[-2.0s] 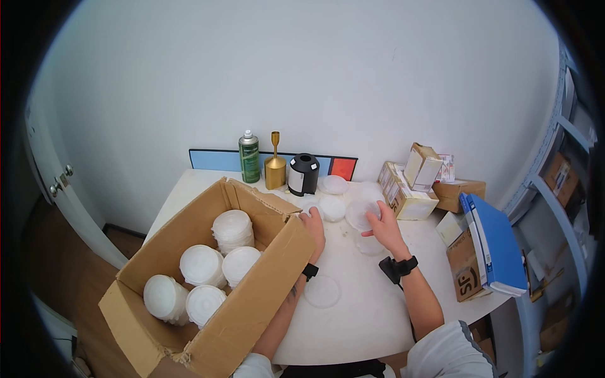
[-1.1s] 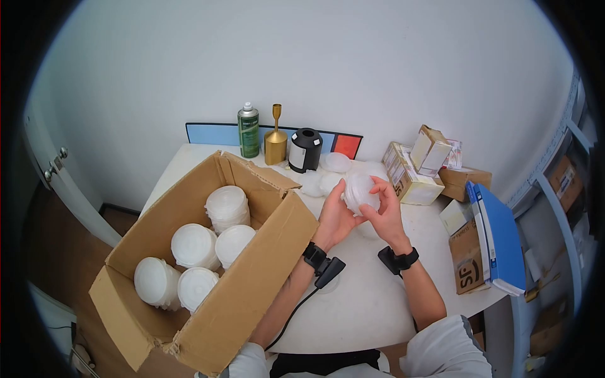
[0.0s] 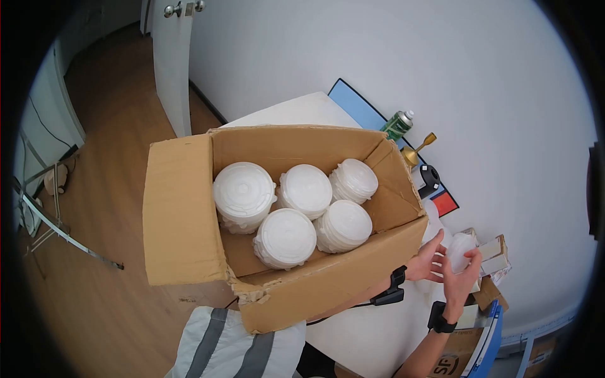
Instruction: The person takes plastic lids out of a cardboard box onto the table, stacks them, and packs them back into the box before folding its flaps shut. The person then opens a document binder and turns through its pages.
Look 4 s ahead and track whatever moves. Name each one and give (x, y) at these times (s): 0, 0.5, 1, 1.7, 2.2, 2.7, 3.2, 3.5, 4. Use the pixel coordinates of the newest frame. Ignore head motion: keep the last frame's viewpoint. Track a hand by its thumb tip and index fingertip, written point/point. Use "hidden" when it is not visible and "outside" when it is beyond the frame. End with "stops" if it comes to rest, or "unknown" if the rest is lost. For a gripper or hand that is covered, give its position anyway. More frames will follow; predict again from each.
stack of translucent plastic lids: (460, 252) (319, 183) (309, 182) stops
stack of white plastic lids: hidden hidden hidden (453, 242) (426, 255) (447, 263) (493, 276) (498, 278) (458, 280)
translucent plastic lids: hidden hidden hidden (428, 289) (428, 289) (428, 289) (425, 302) (437, 293) (459, 282)
left hand: (446, 238)/(451, 254) (421, 220)/(424, 232) (397, 200)/(398, 207) (436, 247)/(433, 239) (427, 249)/(424, 238) (436, 256)/(436, 242) (419, 303)/(421, 281) (439, 281)/(434, 273) (462, 280)/(454, 263)
right hand: (449, 260)/(467, 253) (320, 213)/(327, 171) (323, 206)/(318, 167) (469, 188)/(474, 182) (418, 260)/(431, 243) (445, 262)/(451, 259) (495, 269)/(494, 266) (502, 270)/(496, 267) (467, 267)/(460, 260)

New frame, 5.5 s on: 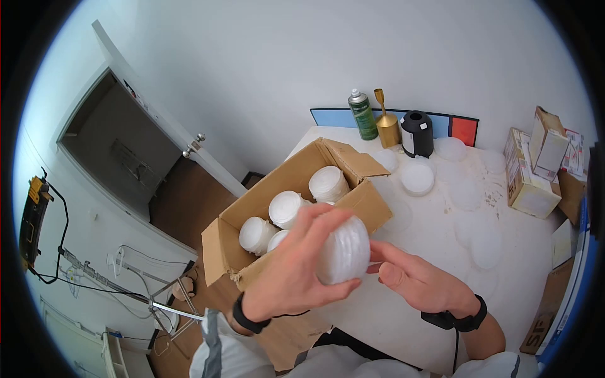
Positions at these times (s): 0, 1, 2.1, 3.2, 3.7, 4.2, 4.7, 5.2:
stack of white plastic lids: (342, 249) (323, 174) (330, 174) (328, 173) (328, 173) (318, 172) stops
stack of translucent plastic lids: (485, 248) (485, 248) (485, 248) (466, 224) (457, 225) (431, 214) (278, 145) (313, 209)
left hand: (346, 277)/(344, 203) (331, 188)/(325, 158) (340, 188)/(324, 172) (338, 187)/(323, 160) (336, 188)/(322, 163) (362, 193)/(361, 172) (262, 154)/(267, 138) (294, 208)/(300, 191)
right hand: (376, 269)/(363, 253) (384, 300)/(394, 273) (489, 240)/(504, 210) (457, 236)/(476, 204) (451, 245)/(465, 216) (413, 246)/(433, 199) (376, 267)/(405, 192) (385, 256)/(391, 194)

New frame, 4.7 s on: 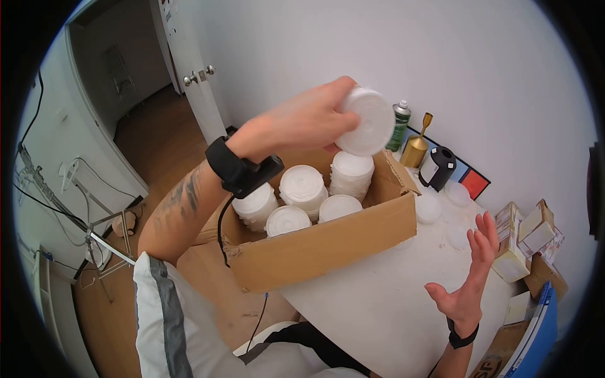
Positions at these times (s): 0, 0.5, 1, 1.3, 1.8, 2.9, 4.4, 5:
stack of translucent plastic lids: (364, 122) (340, 201) (345, 204) (347, 203) (345, 204) (338, 202) stops
stack of white plastic lids: (426, 207) (426, 207) (426, 207) (426, 207) (427, 206) (290, 221) stops
stack of translucent plastic lids: (458, 236) (458, 236) (458, 236) (458, 236) hidden hidden (456, 234) (505, 232)
left hand: (357, 124)/(357, 108) (329, 193)/(335, 176) (336, 219)/(351, 193) (338, 211)/(348, 195) (334, 219)/(343, 193) (282, 215)/(288, 197) (290, 260)/(319, 217) (463, 231)/(470, 218)
right hand: (421, 285)/(478, 229) (410, 273)/(444, 221) (415, 258)/(431, 242) (394, 239)/(413, 227) (419, 215)/(437, 197) (384, 224)/(419, 174) (451, 244)/(466, 231) (507, 243)/(507, 235)

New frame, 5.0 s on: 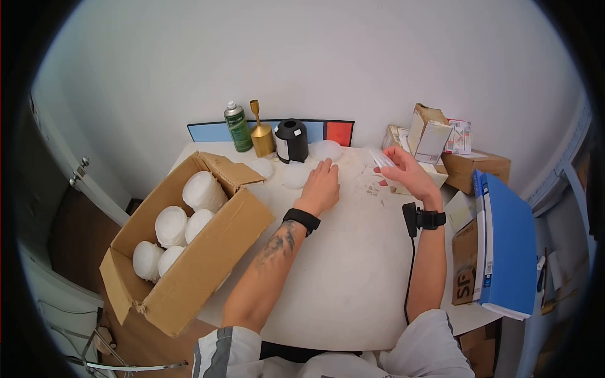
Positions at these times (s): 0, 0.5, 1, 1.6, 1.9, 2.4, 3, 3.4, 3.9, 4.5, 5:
stack of translucent plastic lids: (380, 159) (411, 137) (390, 146) (336, 170) (329, 161) (336, 158) (239, 144) (149, 259) (156, 261) (161, 259) (154, 268)
clear plastic lid: (326, 174) (334, 189) (328, 191) (336, 172) hidden hidden hidden hidden hidden hidden hidden
left hand: (337, 183)/(336, 168) (343, 202)/(336, 182) (341, 208)/(328, 187) (328, 151)/(329, 143) (323, 148)/(324, 144) (330, 151)/(325, 148) (282, 126)/(313, 137) (283, 123)/(304, 140) (303, 128)/(318, 140) (317, 135)/(325, 146) (327, 139)/(336, 142)
right hand: (379, 170)/(380, 161) (438, 133)/(401, 115) (410, 134)/(384, 130) (351, 153)/(331, 158) (347, 149)/(335, 151) (345, 158)/(355, 145) (243, 175)/(255, 135) (157, 275)/(156, 244) (163, 269)/(162, 248) (165, 272)/(166, 245) (157, 290)/(159, 256)

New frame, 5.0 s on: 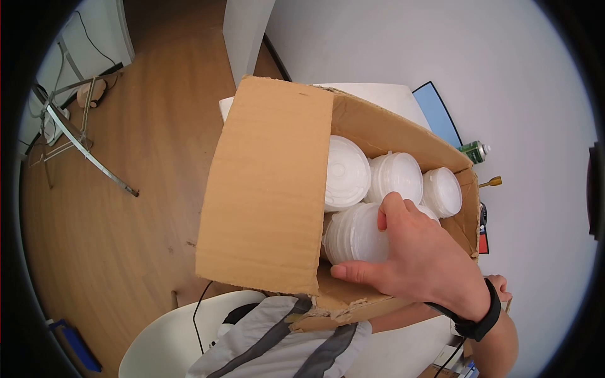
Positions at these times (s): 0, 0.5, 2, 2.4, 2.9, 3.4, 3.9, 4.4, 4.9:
stack of translucent plastic lids: (370, 235) (378, 239) (376, 247) (367, 245) (377, 239) stops
small stack of translucent plastic lids: (466, 244) (466, 244) (466, 244) (466, 244) (466, 244) (464, 245) (454, 279) (450, 282) (485, 298)
thin stack of white plastic lids: hidden hidden hidden hidden hidden (451, 245) (445, 256) (432, 269) (470, 270)
left hand: (511, 299)/(503, 293) (504, 297)/(497, 294) (464, 247)/(456, 244) (477, 257)/(470, 254) (493, 305)/(487, 300) (458, 266)/(464, 250) (455, 270)/(460, 248) (446, 266)/(451, 247) (481, 264)/(482, 265)
right hand: (344, 269)/(393, 230) (358, 268)/(393, 248) (377, 258)/(367, 217) (368, 246)/(369, 217) (477, 235)/(480, 215) (459, 249)/(471, 232) (452, 290)/(467, 272) (445, 291)/(459, 286) (499, 307)/(495, 292)

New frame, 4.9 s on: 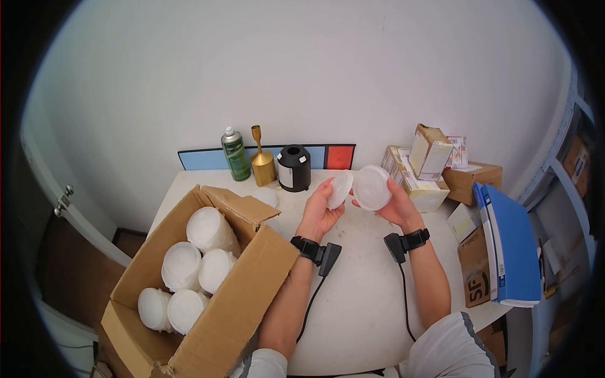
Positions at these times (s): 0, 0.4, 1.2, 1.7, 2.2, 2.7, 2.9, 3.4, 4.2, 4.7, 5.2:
stack of translucent plastic lids: (181, 265) (181, 265) (181, 265) (181, 265) (181, 265) (181, 265) (181, 265) (181, 265) (189, 263) (196, 259) (196, 259)
small stack of translucent plastic lids: (372, 187) (360, 198) (352, 189) (345, 194) (343, 195) (346, 202) (345, 199) hidden hidden (305, 206) (186, 232)
thin stack of white plastic lids: (339, 190) (350, 204) (348, 191) hidden hidden hidden hidden hidden hidden hidden hidden
left hand: (329, 181)/(336, 177) (340, 179)/(354, 185) (326, 166)/(357, 167) (325, 171)/(346, 170) (326, 171)/(348, 170) (331, 172)/(357, 189) (328, 169)/(355, 187) (310, 181)/(338, 189) (284, 196)/(313, 198) (293, 175)/(325, 173) (245, 197)/(282, 177)
right hand: (384, 177)/(367, 174) (359, 195)/(362, 186) (345, 209)/(364, 175) (366, 227)/(372, 202) (352, 211)/(366, 179) (344, 217)/(356, 188) (343, 214)/(355, 187) (185, 266)/(161, 247) (186, 283)/(164, 266) (315, 220)/(307, 181) (218, 258)/(203, 194)

